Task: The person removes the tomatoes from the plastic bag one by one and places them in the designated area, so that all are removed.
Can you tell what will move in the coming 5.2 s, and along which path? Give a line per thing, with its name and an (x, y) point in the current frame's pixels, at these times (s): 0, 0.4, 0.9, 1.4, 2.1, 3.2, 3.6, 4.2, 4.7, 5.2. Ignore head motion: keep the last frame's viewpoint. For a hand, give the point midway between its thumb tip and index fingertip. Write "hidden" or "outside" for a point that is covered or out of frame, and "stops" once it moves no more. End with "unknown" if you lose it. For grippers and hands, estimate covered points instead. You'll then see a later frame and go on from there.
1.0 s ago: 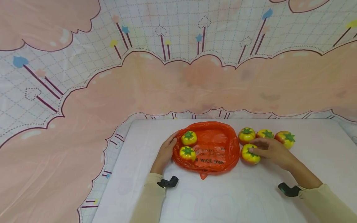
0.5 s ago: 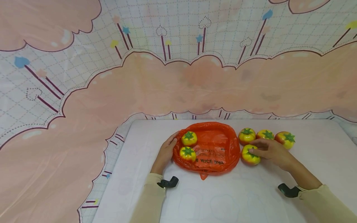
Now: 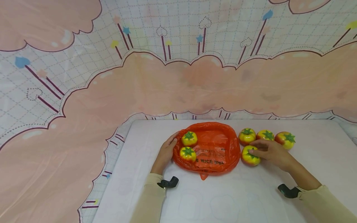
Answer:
right hand: (244, 149) (245, 149) (246, 149) (247, 147) (250, 142) (240, 137) (237, 136) (231, 135) (224, 134) (218, 132)

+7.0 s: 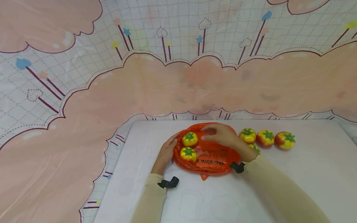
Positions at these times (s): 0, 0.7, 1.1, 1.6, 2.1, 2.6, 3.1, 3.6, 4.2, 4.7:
yellow-red tomato: (190, 140) (190, 140) (190, 140) (190, 139) (190, 140) (190, 140) (190, 139) (190, 139) (194, 138) (199, 136)
right hand: (198, 135) (191, 134) (187, 135) (185, 136) (185, 136) (185, 137) (184, 137) (185, 137) (189, 135) (193, 133)

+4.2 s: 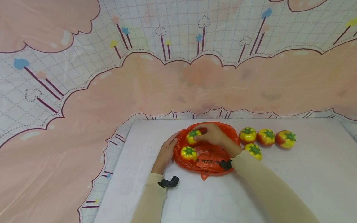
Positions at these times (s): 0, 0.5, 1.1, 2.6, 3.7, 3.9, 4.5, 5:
yellow-red tomato: (194, 138) (199, 135) (204, 132) (218, 131) (236, 130) (240, 131) (253, 133) (261, 137)
right hand: (189, 135) (193, 133) (199, 130) (214, 128) (233, 128) (238, 128) (251, 130) (260, 133)

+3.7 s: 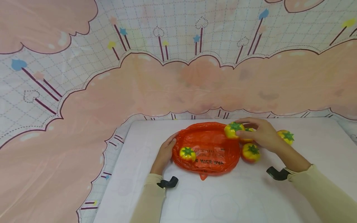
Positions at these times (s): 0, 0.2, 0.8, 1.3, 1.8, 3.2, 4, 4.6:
yellow-red tomato: (234, 131) (239, 131) (251, 133) (259, 137) (266, 141) (271, 152) stops
right hand: (232, 128) (236, 129) (249, 130) (258, 133) (264, 138) (269, 148) stops

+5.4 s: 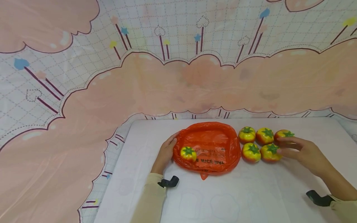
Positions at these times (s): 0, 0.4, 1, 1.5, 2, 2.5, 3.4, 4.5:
right hand: (273, 145) (274, 138) (257, 131) (243, 129) (232, 130) (223, 130) (206, 133) (186, 142)

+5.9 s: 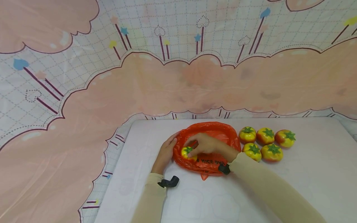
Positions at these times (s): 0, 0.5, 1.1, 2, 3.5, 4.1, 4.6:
yellow-red tomato: (189, 154) (191, 153) (195, 150) (209, 144) (248, 141) (266, 143) (281, 143)
right hand: (181, 152) (183, 151) (188, 147) (202, 141) (243, 138) (263, 138) (277, 139)

